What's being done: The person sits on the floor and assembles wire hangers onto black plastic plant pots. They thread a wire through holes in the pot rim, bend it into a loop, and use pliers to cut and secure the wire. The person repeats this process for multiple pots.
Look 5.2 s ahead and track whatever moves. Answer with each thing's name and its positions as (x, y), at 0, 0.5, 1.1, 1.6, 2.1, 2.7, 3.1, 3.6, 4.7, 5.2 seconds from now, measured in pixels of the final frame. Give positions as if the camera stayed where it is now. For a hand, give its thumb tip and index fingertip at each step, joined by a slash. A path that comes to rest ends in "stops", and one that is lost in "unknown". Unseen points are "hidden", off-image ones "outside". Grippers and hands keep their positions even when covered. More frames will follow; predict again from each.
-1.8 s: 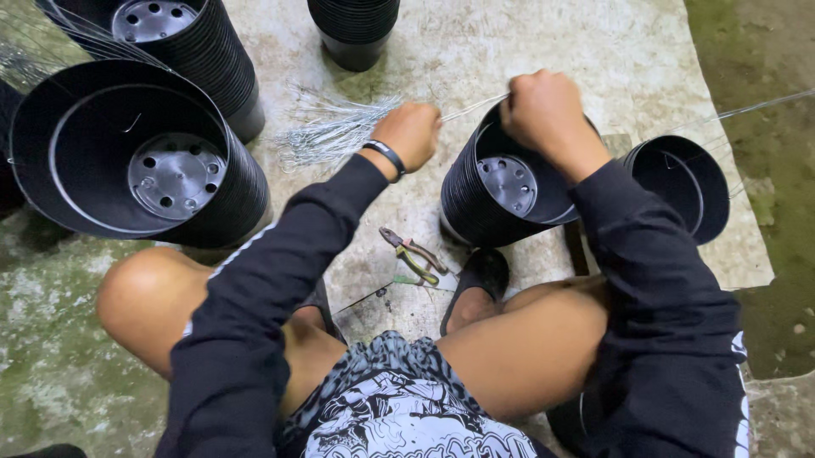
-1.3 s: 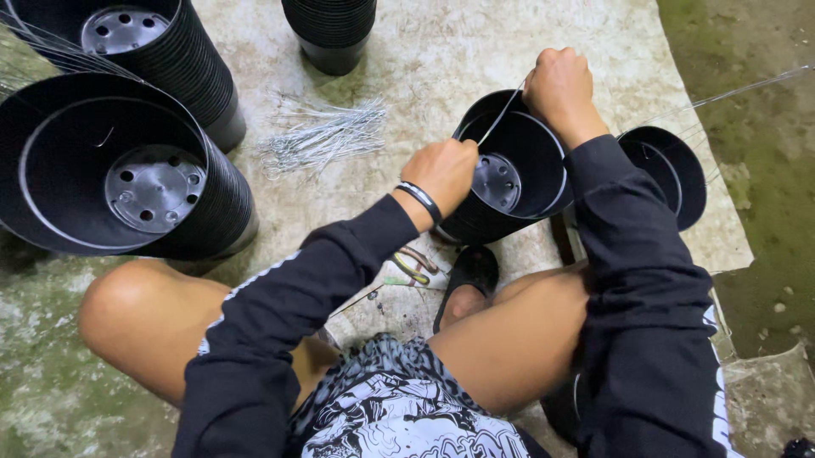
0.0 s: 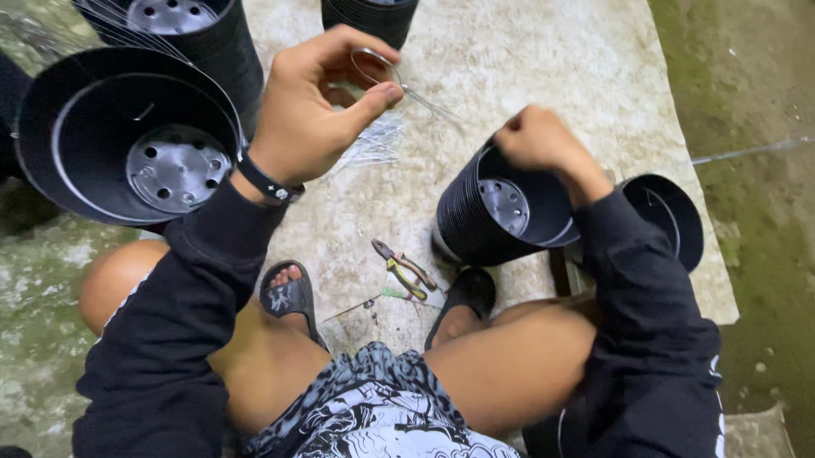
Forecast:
three-strand wire hanger with hook: (423, 100) (385, 139) (417, 194) (415, 198) (424, 199) (430, 211) stops
left hand: (391, 88)/(386, 68) (381, 143)/(380, 134) (412, 210)/(412, 204) (407, 211)/(406, 204) (413, 220)/(413, 212) (416, 233)/(414, 227) (415, 231)/(413, 227) (410, 226)/(410, 222) (411, 235)/(415, 237) (413, 229)/(409, 229)
right hand: (501, 134)/(507, 139) (417, 242)/(431, 241) (419, 223)/(420, 218) (429, 223)/(432, 219) (433, 223)/(434, 215) (430, 212)/(427, 212) (428, 216)/(422, 215) (427, 216)/(426, 213) (424, 223)/(425, 223) (425, 218)/(423, 219)

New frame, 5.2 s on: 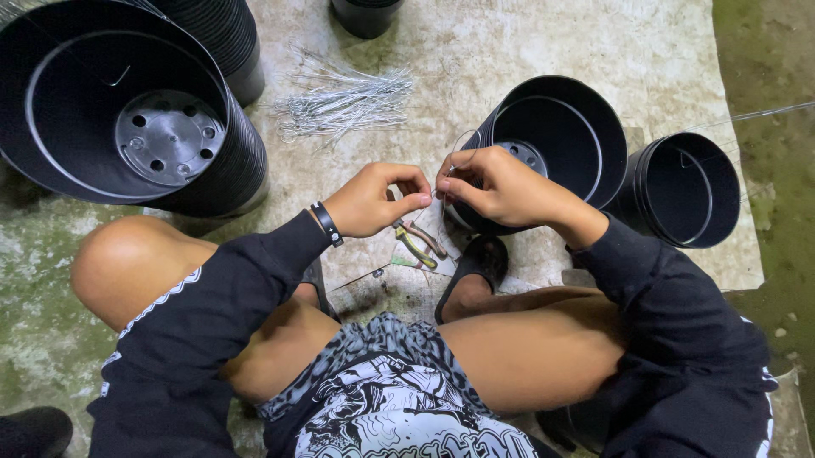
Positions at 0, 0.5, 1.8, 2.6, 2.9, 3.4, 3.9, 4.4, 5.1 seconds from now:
three-strand wire hanger with hook: (444, 186) (453, 185) (551, 117) (546, 119) (548, 123) (544, 128) (495, 144) (404, 158) (329, 142)
left hand: (428, 201)/(424, 200) (423, 194)/(417, 189) (361, 154)/(364, 174) (377, 146)/(357, 178) (381, 154)/(356, 175) (367, 125)/(341, 131) (406, 158)/(407, 121) (408, 145)/(415, 117) (281, 59)/(295, 58)
right hand: (442, 189)/(440, 190) (453, 189)/(455, 189) (621, 72)/(615, 90) (642, 79)/(630, 92) (635, 75)/(630, 97) (621, 77)/(615, 90) (524, 117)/(517, 124) (409, 156)/(419, 140) (441, 188)/(429, 208)

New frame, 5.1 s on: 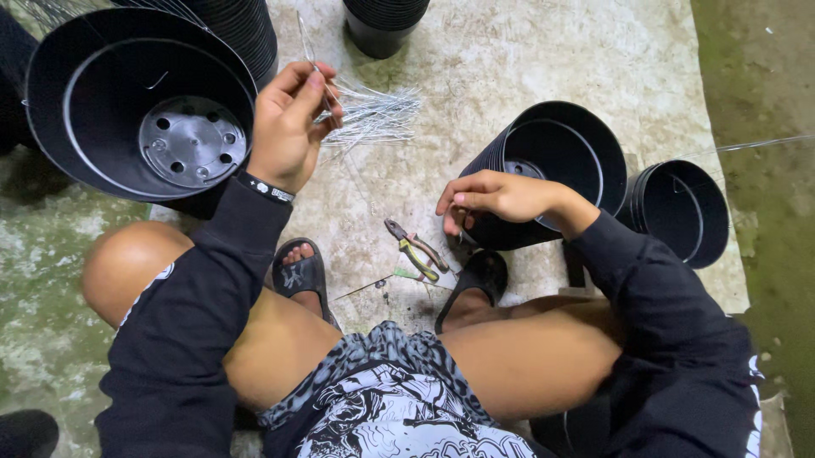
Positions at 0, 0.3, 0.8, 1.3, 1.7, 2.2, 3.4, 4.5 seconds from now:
three-strand wire hanger with hook: (354, 153) (349, 147) (356, 145) (359, 149) (361, 140) (363, 142) (382, 144) (693, 32)
left hand: (318, 76)/(329, 75) (307, 62)/(318, 60) (309, 56)/(324, 59) (325, 58)/(328, 67) (323, 52)/(322, 68) (322, 49)/(326, 46) (355, 82)/(355, 69) (513, 232)/(531, 218)
right hand: (455, 199)/(442, 218) (467, 207)/(457, 226) (486, 231)/(488, 241) (477, 221)/(482, 219) (491, 183)/(501, 182) (476, 201)/(481, 199) (471, 227)/(476, 230) (653, 128)/(644, 128)

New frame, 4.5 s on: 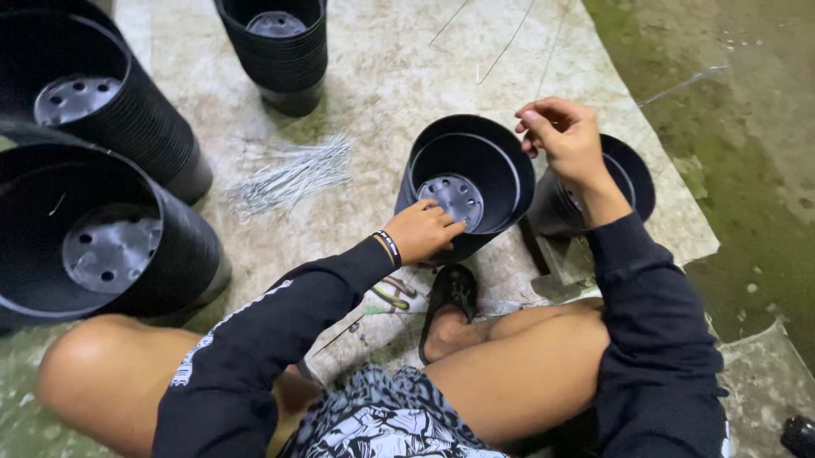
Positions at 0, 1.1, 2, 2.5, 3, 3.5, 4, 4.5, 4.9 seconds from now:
three-strand wire hanger with hook: (525, 25) outside outside outside (297, 15) (319, 52) (322, 64) stops
black plastic plant pot: (469, 178) (340, 207) (284, 238) (273, 238) (273, 238) (312, 230) (322, 229) stops
left hand: (447, 244)/(459, 225) (310, 299)/(325, 283) (307, 339)/(320, 304) (192, 188)/(177, 152) (177, 180)/(183, 171) (244, 182)/(252, 179) (253, 180)/(259, 179) stops
right hand: (526, 115)/(520, 117) (499, 87)/(493, 91) (415, 125)/(412, 127) (406, 158)/(403, 160) (415, 158)/(410, 156) (424, 189)/(419, 189) stops

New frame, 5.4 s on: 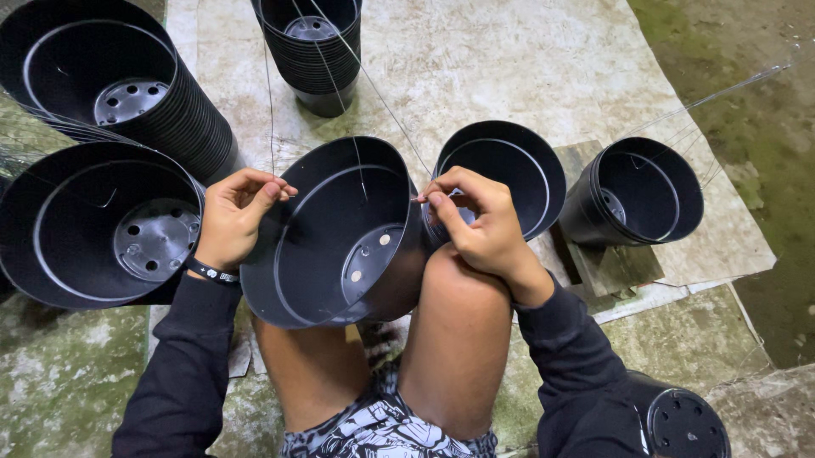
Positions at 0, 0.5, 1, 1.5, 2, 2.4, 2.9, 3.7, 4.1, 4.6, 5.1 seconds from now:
three-strand wire hanger with hook: (339, 76) (311, 75) (310, 76) (303, 71) (302, 63) (298, 52) (283, 49) (319, 55) (308, 64) (300, 63) (324, 60)
black plastic plant pot: (336, 235) (334, 238) (335, 238) (331, 241) (315, 248) (293, 260) (296, 254) (308, 242) (311, 244) (307, 243) (314, 235)
left hand: (276, 186)/(282, 184) (274, 190)/(278, 189) (274, 190)/(278, 189) (271, 191)/(275, 189) (241, 206)/(246, 203) (224, 220)/(229, 215) (231, 218)/(231, 210) (248, 219)/(250, 218) (249, 213)/(251, 214) (246, 209)/(249, 211) (239, 206)/(242, 206)
right hand: (435, 196)/(428, 195) (429, 206)/(420, 203) (427, 206)/(420, 202) (422, 203)/(420, 201) (414, 190)/(409, 180) (390, 176)/(388, 167) (357, 160)/(359, 156) (353, 179)/(367, 164) (353, 177)/(364, 172) (348, 172)/(363, 172) (354, 161)/(373, 167)

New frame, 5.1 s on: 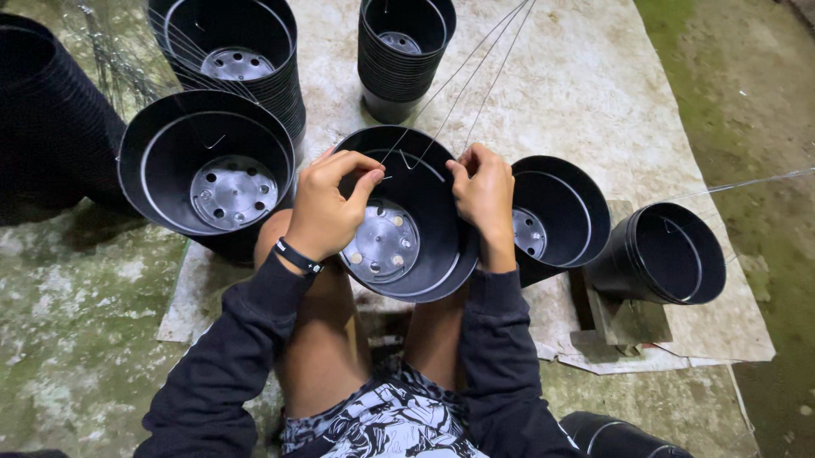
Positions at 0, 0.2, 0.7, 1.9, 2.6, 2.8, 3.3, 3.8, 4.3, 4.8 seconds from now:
three-strand wire hanger with hook: (469, 76) (455, 72) (445, 63) (390, 84) (401, 79) (381, 86) (374, 89) (367, 87) (415, 112) (411, 119)
black plastic plant pot: (402, 215) (399, 212) (410, 210) (414, 208) (422, 205) (416, 207) (407, 200) (403, 192) (405, 187) (410, 188)
left hand: (378, 172)/(377, 173) (367, 164)/(367, 161) (337, 136)/(336, 131) (382, 169)/(381, 166) (390, 173)/(385, 168) (395, 184)/(386, 172) (402, 223)/(390, 212) (415, 248)/(403, 236) (409, 241)/(395, 223) (406, 240)/(393, 231)
right hand: (451, 162)/(465, 170) (445, 158)/(474, 151) (340, 240)/(338, 231) (458, 212)/(462, 196) (448, 218)/(453, 203) (454, 221)/(456, 208) (450, 200)/(452, 192) outside/(338, 11) outside/(420, 13) (439, 1)/(418, 27)

